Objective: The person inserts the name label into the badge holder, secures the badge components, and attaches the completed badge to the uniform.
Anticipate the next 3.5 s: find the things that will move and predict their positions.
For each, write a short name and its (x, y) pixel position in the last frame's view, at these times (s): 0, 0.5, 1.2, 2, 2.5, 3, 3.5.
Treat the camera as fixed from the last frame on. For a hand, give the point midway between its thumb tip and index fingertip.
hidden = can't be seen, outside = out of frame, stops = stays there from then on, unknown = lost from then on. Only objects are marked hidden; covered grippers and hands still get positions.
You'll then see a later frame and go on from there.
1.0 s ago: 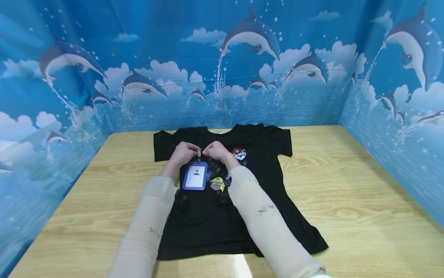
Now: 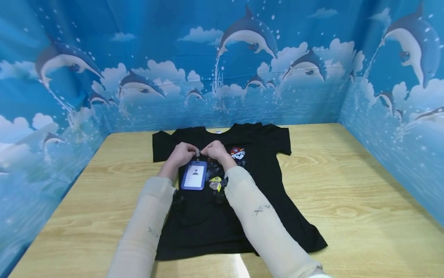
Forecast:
left hand: (195, 152) (195, 153) (195, 154) (195, 152) (194, 150) (186, 148) (186, 153)
right hand: (201, 153) (201, 153) (202, 154) (201, 154) (201, 152) (215, 140) (248, 144)

